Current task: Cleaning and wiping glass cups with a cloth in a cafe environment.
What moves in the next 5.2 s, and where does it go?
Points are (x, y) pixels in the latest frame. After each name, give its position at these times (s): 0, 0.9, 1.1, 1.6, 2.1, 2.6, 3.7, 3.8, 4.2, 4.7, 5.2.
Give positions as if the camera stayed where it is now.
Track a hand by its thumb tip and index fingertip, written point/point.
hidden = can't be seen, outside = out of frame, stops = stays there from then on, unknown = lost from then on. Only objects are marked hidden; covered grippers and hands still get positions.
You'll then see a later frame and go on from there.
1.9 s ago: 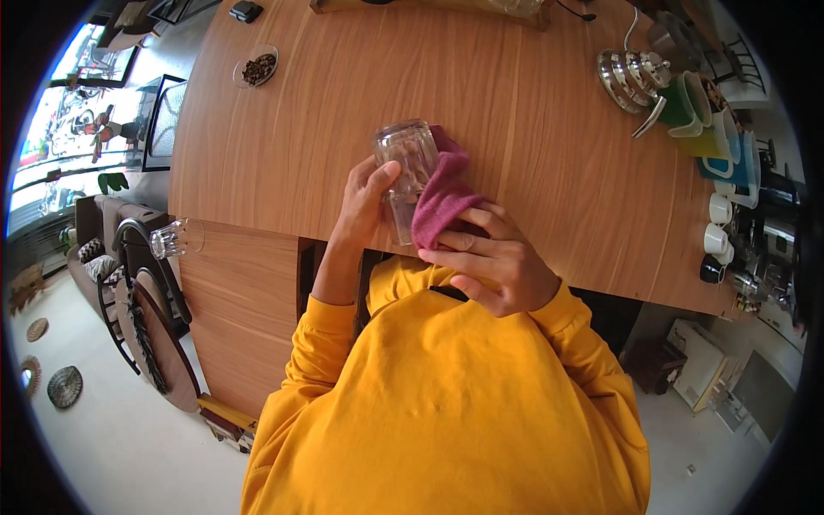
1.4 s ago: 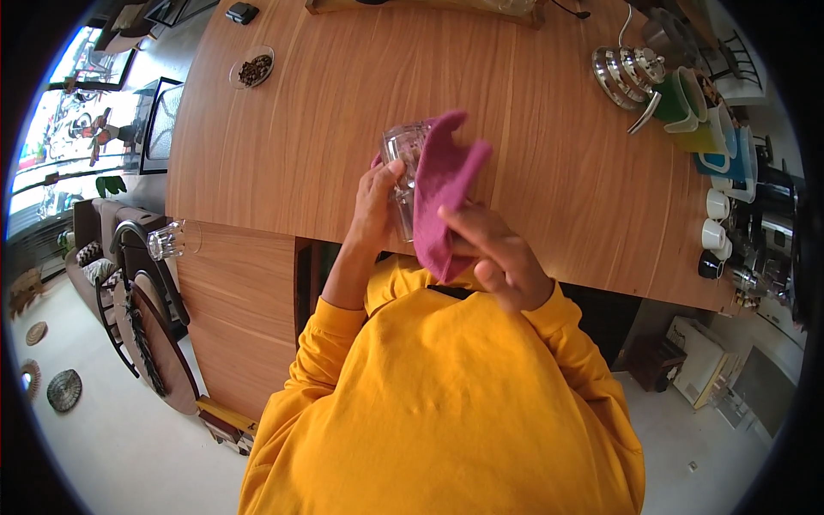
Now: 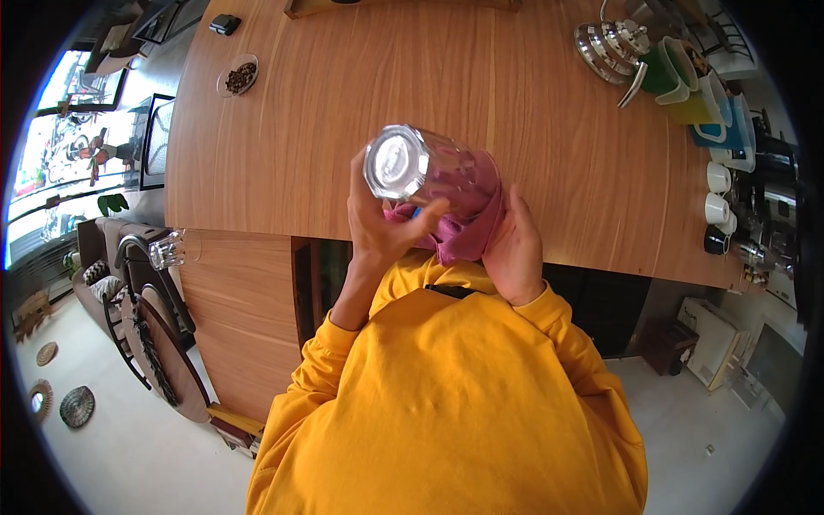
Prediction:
pink cleaning cloth: (469, 216) (465, 189) (486, 182) (485, 224) (457, 173) (463, 169) (465, 168) (465, 168) (461, 165) (461, 168) (446, 181)
clear faceted glass tumbler: (425, 171) (396, 164) (420, 181) (382, 152) (324, 168) (208, 270) (199, 253) (201, 252) (200, 249) (199, 253) (195, 255)
left hand: (445, 199)/(384, 141) (418, 189)/(354, 144) (426, 211)/(386, 151) (401, 176)/(338, 130) (342, 178)/(291, 158) (222, 260)/(198, 276) (213, 244)/(188, 262) (215, 245)/(191, 262) (214, 243)/(193, 259) (214, 246)/(187, 263) (208, 249)/(192, 243)
right hand: (520, 181)/(474, 165) (496, 207)/(477, 156) (536, 172)/(470, 144) (543, 192)/(521, 173) (449, 193)/(437, 168) (459, 179)/(452, 160) stops

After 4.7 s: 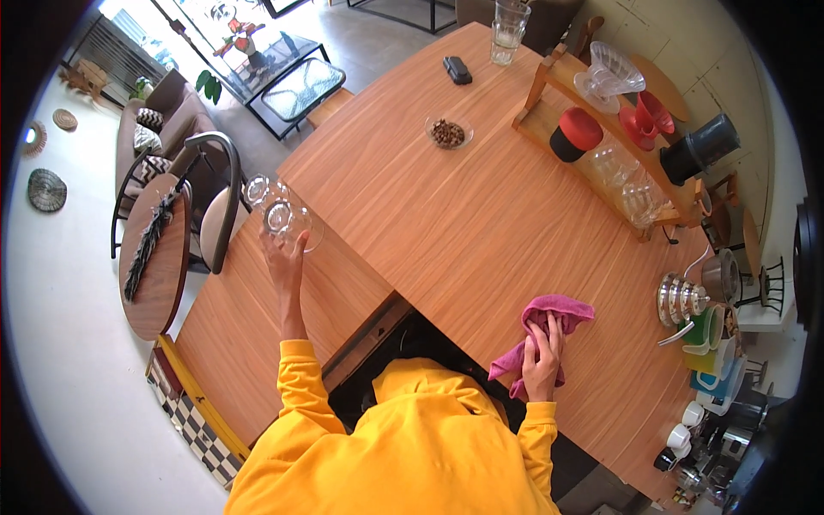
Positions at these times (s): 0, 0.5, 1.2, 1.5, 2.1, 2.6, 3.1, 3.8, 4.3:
pink cleaning cloth: (541, 330) (540, 337) (557, 319) (620, 296) (529, 301) (532, 287) (523, 295) (524, 289) (529, 284)
left hand: (307, 230)/(267, 217) (338, 245)/(327, 226) (556, 251)/(558, 238) (573, 275)/(587, 261) (510, 289)/(526, 270) (479, 312)/(492, 296) (404, 308)/(412, 297) (527, 253)/(540, 223) (496, 288)/(518, 265)
right hand: (530, 338)/(531, 324) (546, 341)/(546, 327) (610, 324)/(616, 313) (649, 348)/(657, 335) (561, 328)/(574, 314) (521, 347)/(541, 334) (519, 400)/(524, 402) unknown

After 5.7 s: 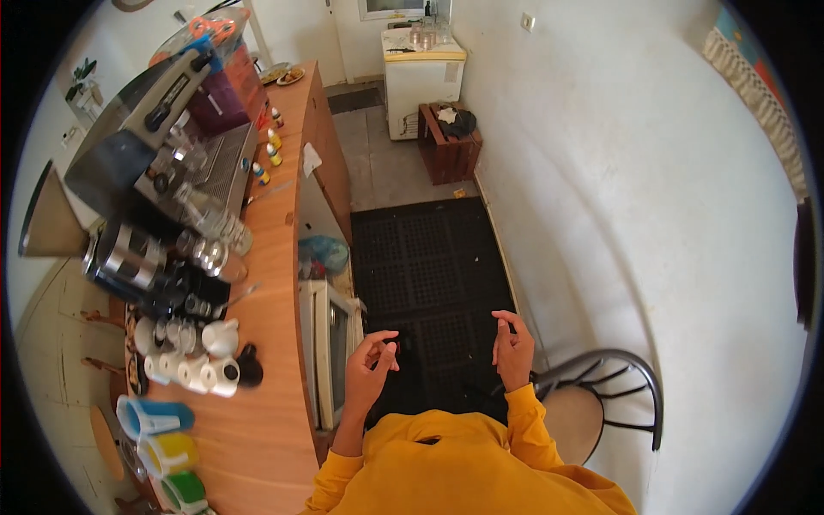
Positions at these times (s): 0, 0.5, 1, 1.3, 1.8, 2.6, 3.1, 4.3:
tall clear drinking glass: hidden hidden hidden (443, 30) (443, 30) (443, 30) (445, 35) (414, 13)
left hand: (392, 343)/(395, 332) (385, 177)/(391, 175) (391, 103)/(395, 104) (386, 79)/(391, 79) (386, 48)/(389, 50) (436, 30)/(436, 29) (448, 40)/(445, 32) (418, 15)/(408, 14)
right hand: (501, 318)/(492, 314) (476, 191)/(469, 190) (454, 108)/(449, 107) (442, 79)/(437, 80) (428, 59)/(426, 59) (442, 40)/(455, 34) (441, 42)/(453, 39) (447, 42)/(460, 40)

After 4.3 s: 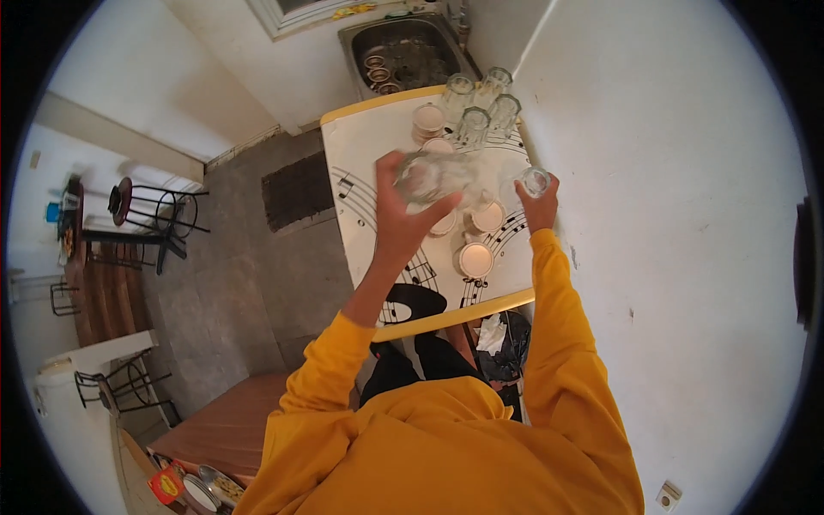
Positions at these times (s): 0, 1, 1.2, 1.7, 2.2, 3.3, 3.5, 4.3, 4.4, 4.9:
tall clear drinking glass: (435, 178) (312, 475) (350, 503) outside outside outside outside outside outside outside
tall clear drinking glass: (528, 183) (280, 406) (303, 451) outside outside outside outside outside outside outside
left hand: (455, 201)/(406, 157) (310, 488)/(304, 482) (354, 514)/(353, 510) outside outside outside outside outside outside outside
right hand: (513, 183)/(544, 171) (282, 386)/(264, 356) (300, 437)/(273, 417) outside outside outside outside outside outside outside

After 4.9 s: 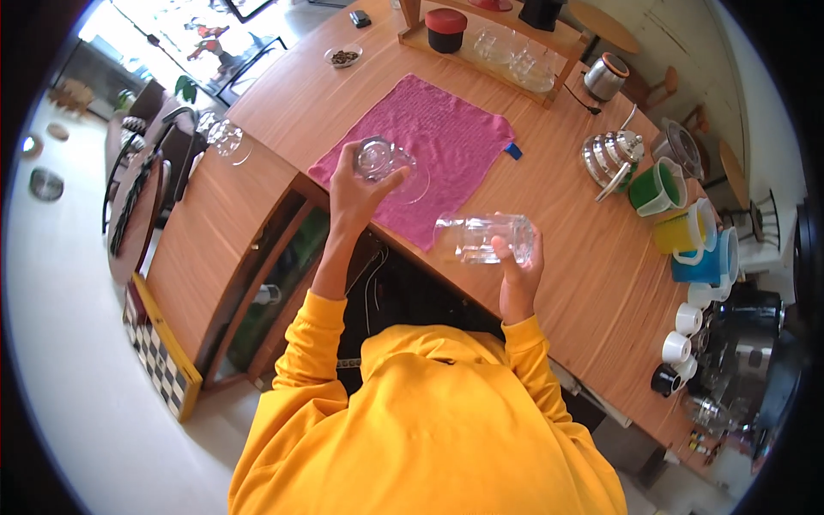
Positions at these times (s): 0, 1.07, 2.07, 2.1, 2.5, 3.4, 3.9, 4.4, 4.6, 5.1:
tall clear drinking glass: (390, 169) (383, 137) (387, 142) (387, 143) (385, 144) (387, 143) (389, 139) (391, 142) (391, 143) (383, 143)
tall clear drinking glass: (487, 239) (457, 160) (448, 161) stops
left hand: (406, 174)/(374, 150) (406, 163)/(391, 116) (393, 148)/(413, 113) (394, 149)/(415, 113) (404, 145)/(396, 121) (397, 146)/(416, 126) (400, 149)/(398, 128) (390, 145)/(427, 127) (389, 149)/(421, 130) (399, 151)/(387, 136)
right hand: (498, 238)/(517, 217) (439, 162)/(475, 141) (448, 165)/(448, 131) (448, 165)/(446, 132) (436, 150)/(468, 146) (441, 155)/(452, 123) (438, 150)/(469, 149) (458, 172)/(436, 138) (460, 171)/(440, 138) (447, 166)/(459, 140)

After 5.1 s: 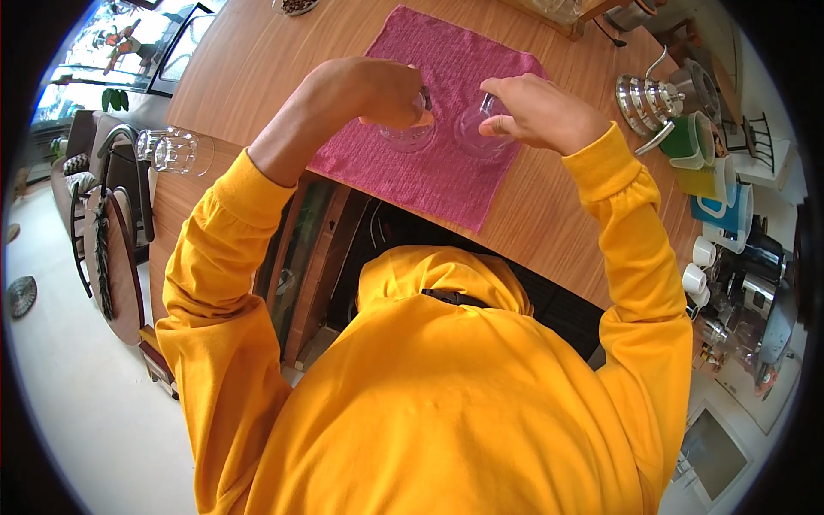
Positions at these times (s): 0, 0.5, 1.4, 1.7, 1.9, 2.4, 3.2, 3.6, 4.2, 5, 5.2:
tall clear drinking glass: (487, 124) (490, 127) (497, 123) (546, 136) (567, 161) (555, 177) (560, 187) (557, 214) (545, 235) (541, 207) (535, 206)
left hand: (425, 119)/(397, 96) (420, 128)/(408, 87) (432, 125)/(423, 82) (440, 129)/(432, 64) (504, 201)/(532, 134) (522, 236)/(528, 219) (529, 221)/(527, 205) (517, 195)/(512, 192) (484, 172)/(484, 170) (453, 213)/(459, 189) (446, 202)/(454, 188)
right hand: (488, 130)/(491, 92) (499, 130)/(492, 101) (486, 119)/(524, 85) (590, 139)/(570, 128) (614, 175)/(578, 150) (612, 190)/(563, 156) (605, 212)/(589, 174) (581, 232)/(594, 195) (553, 257)/(592, 212) (563, 207)/(579, 185) (562, 196)/(563, 185)

